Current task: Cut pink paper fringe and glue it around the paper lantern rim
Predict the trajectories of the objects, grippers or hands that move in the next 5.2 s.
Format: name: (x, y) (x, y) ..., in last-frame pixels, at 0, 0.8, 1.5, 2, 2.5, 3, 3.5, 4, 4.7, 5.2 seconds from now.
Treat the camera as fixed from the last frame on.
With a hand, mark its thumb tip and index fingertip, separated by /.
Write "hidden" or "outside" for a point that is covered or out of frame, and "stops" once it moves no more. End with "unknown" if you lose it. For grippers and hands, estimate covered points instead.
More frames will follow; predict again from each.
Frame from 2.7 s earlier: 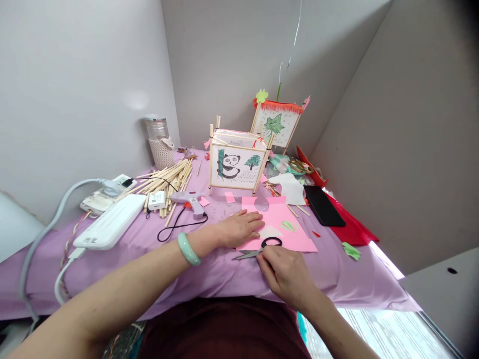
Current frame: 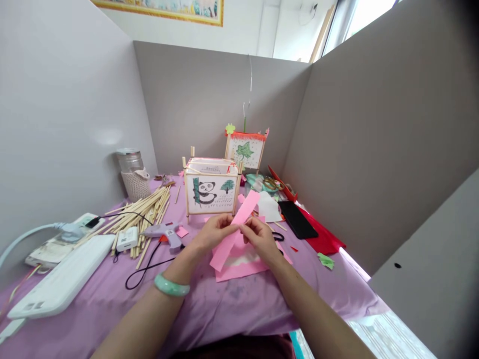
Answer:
black-handled scissors: (274, 235) (274, 235) (274, 235) (274, 235) (274, 235) (259, 239) (263, 244) (268, 243) (255, 247) (256, 247)
long pink paper strip: (235, 229) (231, 243) (230, 245) (232, 243) (233, 243) (231, 240) (232, 237) (234, 237) stops
right hand: (241, 225)/(244, 232) (247, 217)/(247, 229) (250, 217)/(248, 223) (252, 218)/(250, 224) unknown

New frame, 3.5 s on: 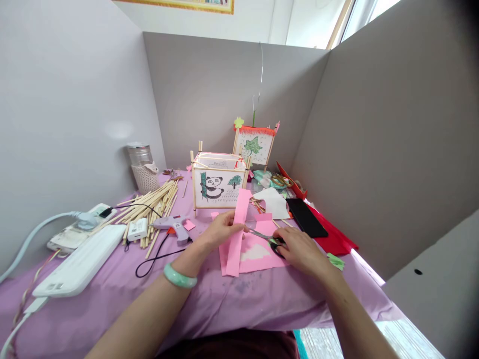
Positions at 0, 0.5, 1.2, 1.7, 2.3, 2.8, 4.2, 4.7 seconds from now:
long pink paper strip: (238, 232) (240, 232) (240, 228) (239, 229) (239, 230) (238, 235) (243, 238) (263, 217)
left hand: (248, 228)/(247, 223) (246, 218)/(248, 220) (246, 216)/(245, 217) (247, 217)/(245, 218) (247, 218)/(247, 219) (252, 225)/(247, 223) (254, 227)/(248, 228) (251, 220)/(251, 231)
right hand: (282, 245)/(276, 241) (275, 247)/(274, 230) (270, 253)/(263, 239) (270, 253)/(263, 240) (272, 249)/(268, 235) (280, 249)/(269, 243) (260, 223)/(258, 226) (269, 220)/(269, 228)

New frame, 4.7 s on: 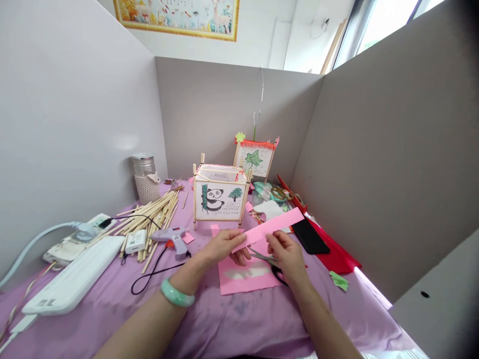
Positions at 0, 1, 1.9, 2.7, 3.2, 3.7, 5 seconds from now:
long pink paper strip: (263, 231) (256, 221) (229, 228) (230, 249) (235, 250) (252, 235) (210, 184)
left hand: (250, 235)/(250, 246) (247, 235)/(242, 239) (243, 231)/(249, 242) (240, 236)/(246, 222) (243, 245)/(251, 223) (238, 220)/(250, 227) (194, 184)/(191, 182)
right hand: (268, 235)/(269, 243) (259, 236)/(256, 242) (257, 241)/(255, 244) (252, 248)/(245, 251) (255, 238)/(252, 246) (261, 232)/(263, 244) (230, 187)/(233, 195)

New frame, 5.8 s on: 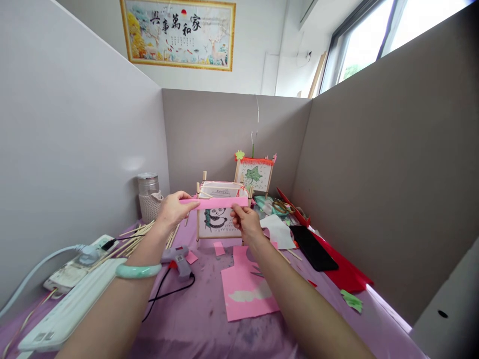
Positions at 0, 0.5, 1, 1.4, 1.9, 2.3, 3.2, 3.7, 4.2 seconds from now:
black-handled scissors: (260, 275) (260, 275) (260, 275) (278, 282) (274, 269) (225, 258) (203, 235) (207, 230) (220, 245)
long pink paper strip: (214, 203) (216, 203) (215, 203) (216, 203) (217, 202) (216, 203) (218, 200) (220, 202) (233, 211)
left hand: (199, 203)/(193, 202) (203, 203)/(199, 202) (202, 202)/(198, 203) (199, 204)/(196, 203) (200, 202)/(197, 202) (199, 202)/(196, 202) (201, 201)/(196, 201) (204, 205)/(200, 204) (216, 215)/(211, 215)
right hand: (233, 204)/(235, 210) (239, 200)/(236, 209) (252, 246)/(257, 256) (288, 285)/(283, 282) (275, 267)/(270, 261) (234, 257)/(224, 255) (200, 236)/(200, 234) (205, 234)/(203, 228) (218, 249)/(215, 241)

